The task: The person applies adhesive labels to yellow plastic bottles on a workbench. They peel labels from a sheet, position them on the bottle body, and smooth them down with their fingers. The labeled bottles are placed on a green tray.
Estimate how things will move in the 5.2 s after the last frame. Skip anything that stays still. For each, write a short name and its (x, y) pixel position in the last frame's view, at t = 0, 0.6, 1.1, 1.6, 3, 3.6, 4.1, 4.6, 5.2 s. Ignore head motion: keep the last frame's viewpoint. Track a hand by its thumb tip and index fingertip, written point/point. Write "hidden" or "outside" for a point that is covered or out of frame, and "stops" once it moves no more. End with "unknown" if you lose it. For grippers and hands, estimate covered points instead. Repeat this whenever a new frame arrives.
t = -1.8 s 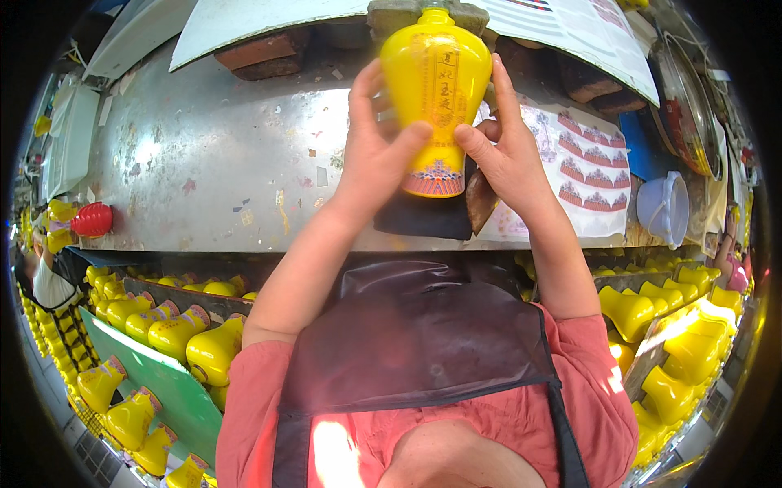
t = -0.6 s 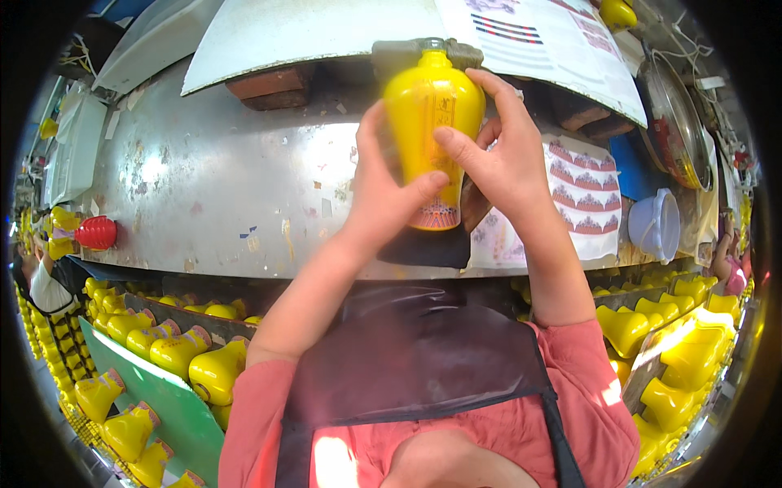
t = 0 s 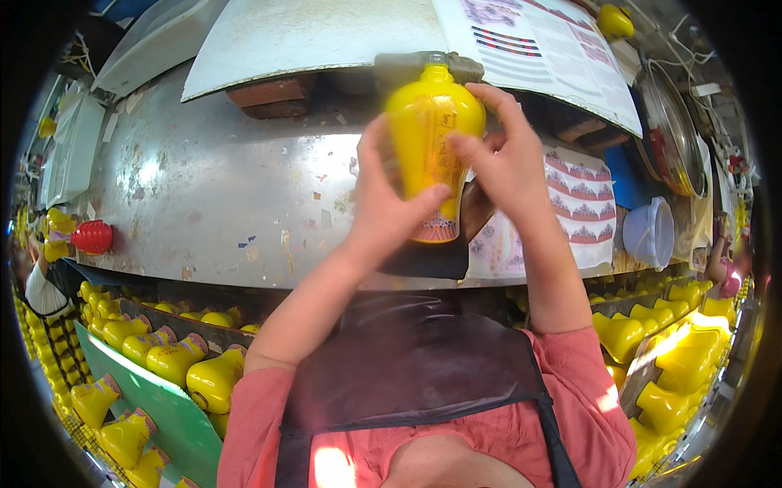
flat brown scraper: (477, 210) (431, 165) (472, 147) (464, 166) (472, 177) (474, 190) (483, 188) (486, 190) (488, 172)
left hand: (445, 189)/(382, 117) (412, 166)/(379, 117) (414, 182)/(378, 123) (408, 188)/(377, 126) (405, 86)/(411, 83) (409, 94)/(413, 84) (423, 125)/(409, 81) (436, 139)/(436, 98) (422, 187)/(378, 120)
right hand: (465, 124)/(476, 96) (459, 191)/(432, 179) (470, 150)/(488, 120) (460, 184)/(457, 168) (455, 108)/(462, 89) (456, 138)/(447, 93) (448, 143)/(433, 103) (450, 145)/(438, 85) (454, 107)/(450, 84)

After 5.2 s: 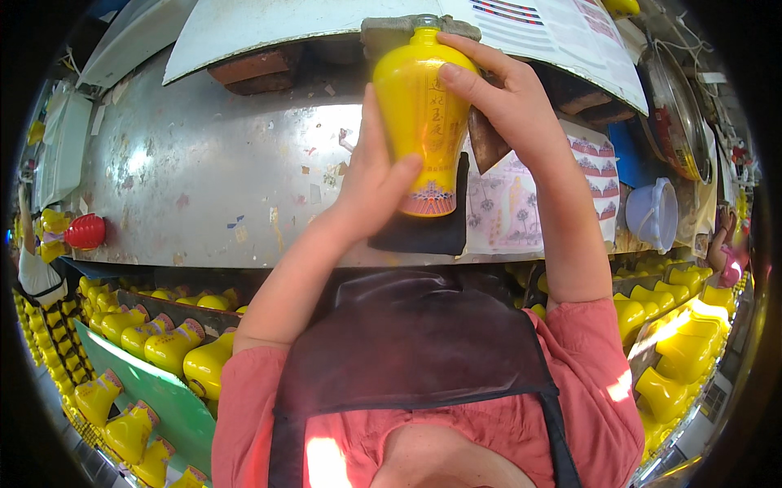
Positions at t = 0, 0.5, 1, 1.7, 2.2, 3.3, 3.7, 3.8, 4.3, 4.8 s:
yellow bottle with calligraphy label: (425, 122) (420, 120) (404, 113) (399, 112) (397, 108) (430, 124) stops
flat brown scraper: (486, 142) (480, 199) (453, 200) (462, 128) (439, 140) (482, 149) (480, 147) (481, 143) (485, 135) (450, 132)
left hand: (416, 158)/(368, 89) (390, 154)/(363, 97) (378, 142)/(358, 98) (379, 149)/(357, 97) (375, 146)/(355, 95) (414, 56)/(411, 51) (413, 55)/(410, 52) (416, 57)/(412, 54) (420, 53)/(415, 50) (400, 52)/(410, 42)
right hand: (448, 72)/(445, 50) (450, 135)/(467, 97) (435, 143)/(447, 94) (460, 146)/(471, 140) (424, 166)/(421, 150) (451, 67)/(455, 60) (453, 62)/(456, 55) (451, 58)/(454, 52) (456, 47)/(451, 52) (468, 161)/(463, 148)

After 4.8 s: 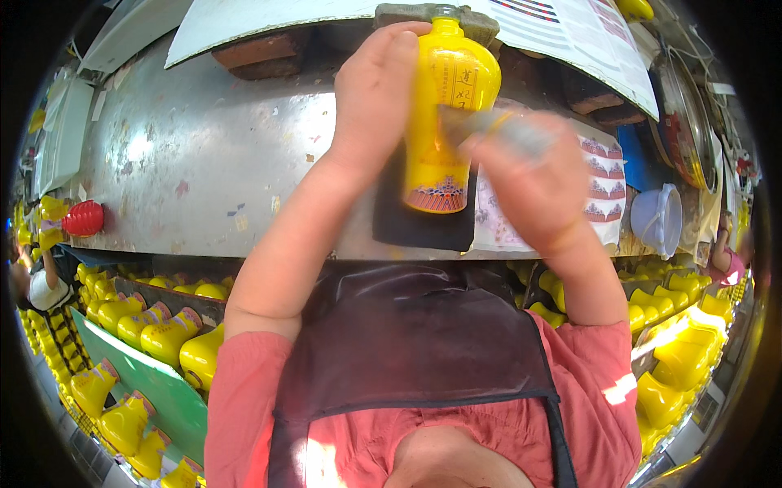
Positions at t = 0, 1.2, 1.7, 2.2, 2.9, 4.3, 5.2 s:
flat brown scraper: (464, 124) (507, 120) (486, 209) (489, 211) (480, 168) (545, 90) (470, 73)
left hand: (415, 39)/(424, 30) (430, 130)/(376, 69) (432, 139)/(406, 87) (433, 143)/(391, 82) (436, 73)/(409, 34) (415, 51)/(426, 42) (423, 32)/(436, 30)
right hand: (481, 155)/(478, 142) (513, 117)/(521, 98) (452, 143)/(457, 117) (455, 144)/(454, 110) (464, 107)/(471, 54) (547, 31)/(512, 39) (475, 117)/(465, 105)

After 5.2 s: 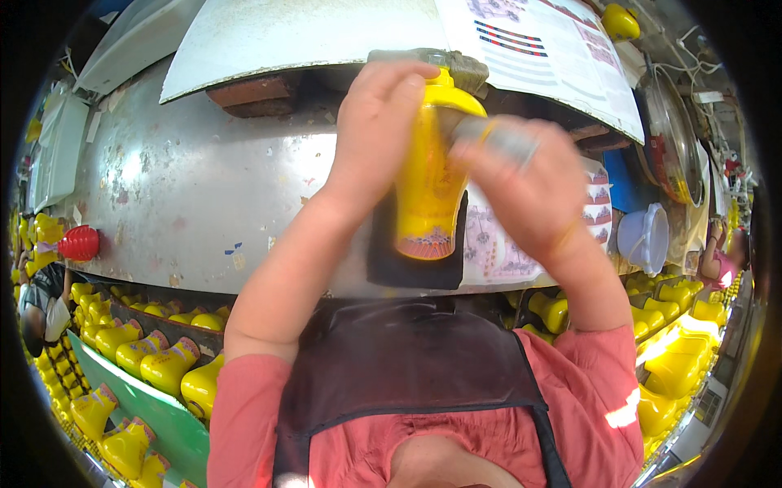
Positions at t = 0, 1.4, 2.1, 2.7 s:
yellow bottle with calligraphy label: (434, 165) (432, 158) (427, 152) (427, 149)
flat brown scraper: (461, 127) (483, 167) (459, 239) (464, 237)
left hand: (415, 79)/(427, 74) (390, 76)/(412, 69) (425, 157)/(368, 94) (409, 173)/(366, 106)
right hand: (465, 169)/(455, 161) (484, 173)/(498, 156) (443, 182)/(445, 146) (446, 177)/(439, 154)

